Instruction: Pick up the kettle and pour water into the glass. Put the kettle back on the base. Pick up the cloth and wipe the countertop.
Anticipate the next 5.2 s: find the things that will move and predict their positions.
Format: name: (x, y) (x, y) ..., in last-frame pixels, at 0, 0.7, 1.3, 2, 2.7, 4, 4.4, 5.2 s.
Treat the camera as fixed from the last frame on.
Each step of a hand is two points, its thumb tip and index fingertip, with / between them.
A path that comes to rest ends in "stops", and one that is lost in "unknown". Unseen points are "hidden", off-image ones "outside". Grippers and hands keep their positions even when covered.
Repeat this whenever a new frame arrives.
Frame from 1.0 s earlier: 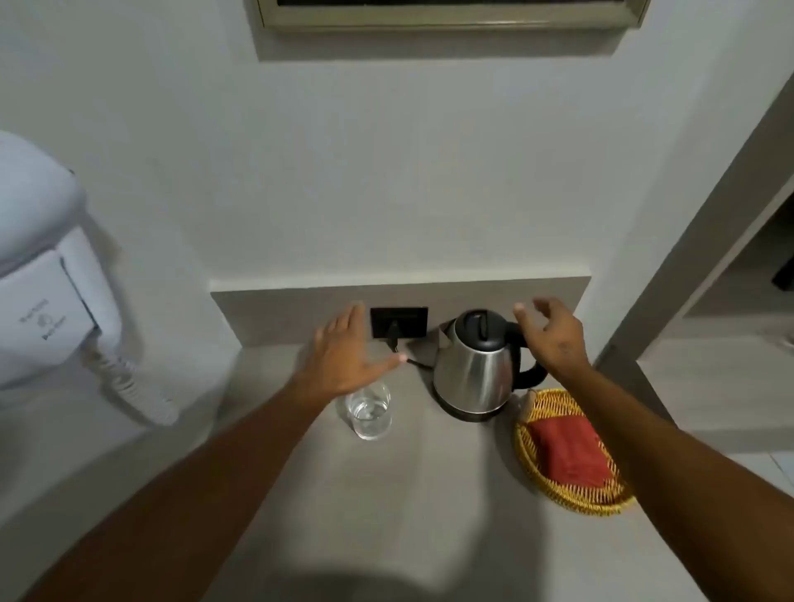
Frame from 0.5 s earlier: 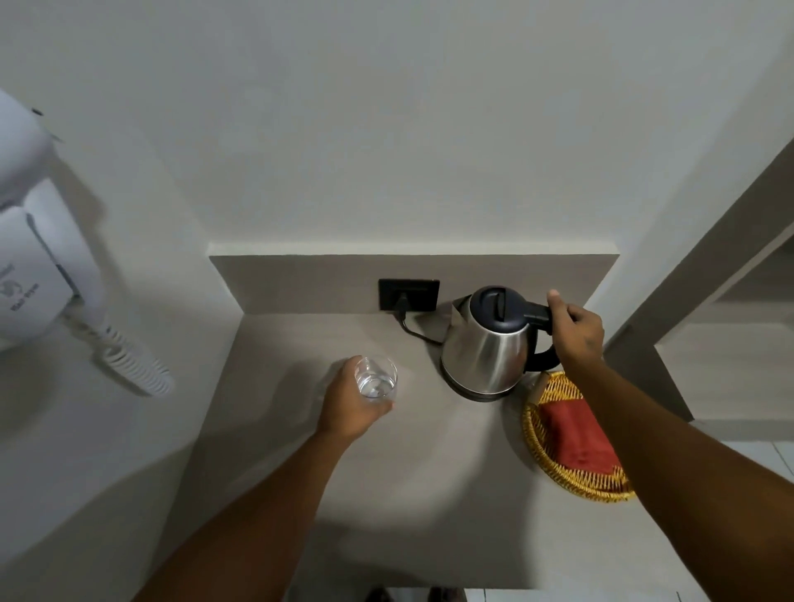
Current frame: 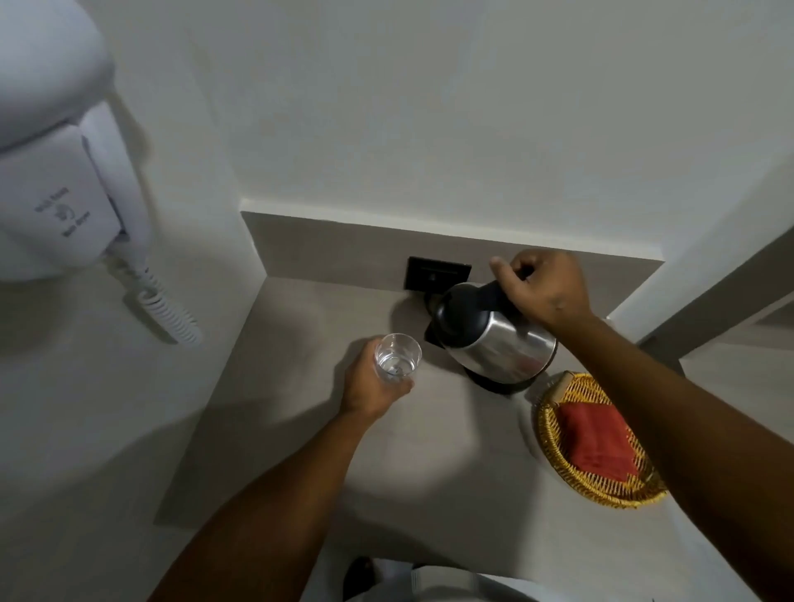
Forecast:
stainless steel electric kettle: (494, 335) (470, 317) (467, 298) (470, 298) (479, 333) (523, 334) stops
red cloth: (597, 439) (597, 439) (597, 439) (597, 439) (597, 439) (586, 419) (589, 418) (435, 383)
left hand: (414, 386)/(390, 346) (413, 387)/(395, 347) (416, 388)/(392, 346) (416, 388)/(390, 345) (415, 390)/(393, 347) (401, 409)/(364, 368) (398, 409)/(364, 369) (415, 384)/(388, 342)
right hand: (494, 257)/(505, 283) (405, 278)/(435, 283) (391, 271)/(425, 274) (396, 269)/(430, 276) (500, 262)/(502, 285) (577, 411)/(602, 405) (572, 430)/(598, 404) (416, 401)/(430, 368)

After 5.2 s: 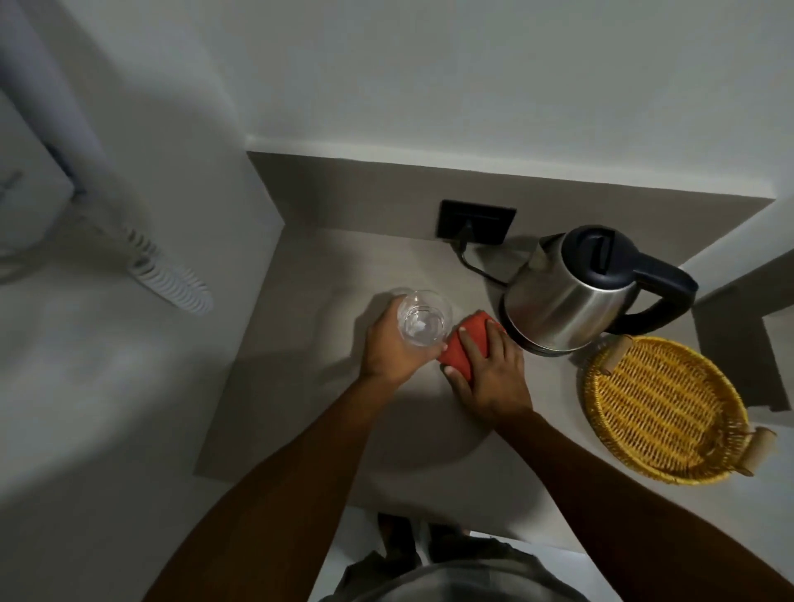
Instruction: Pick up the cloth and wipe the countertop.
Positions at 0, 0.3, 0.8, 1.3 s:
clear drinking glass: (423, 320) (397, 296) (402, 306) (424, 321)
red cloth: (469, 345) (418, 372) (437, 325) (488, 374)
left hand: (447, 348)/(417, 302) (424, 322)/(394, 279) (427, 335)/(398, 290) (448, 352)/(425, 306)
right hand: (448, 364)/(464, 328) (409, 410)/(411, 373) (417, 352)/(426, 321) (478, 403)/(481, 365)

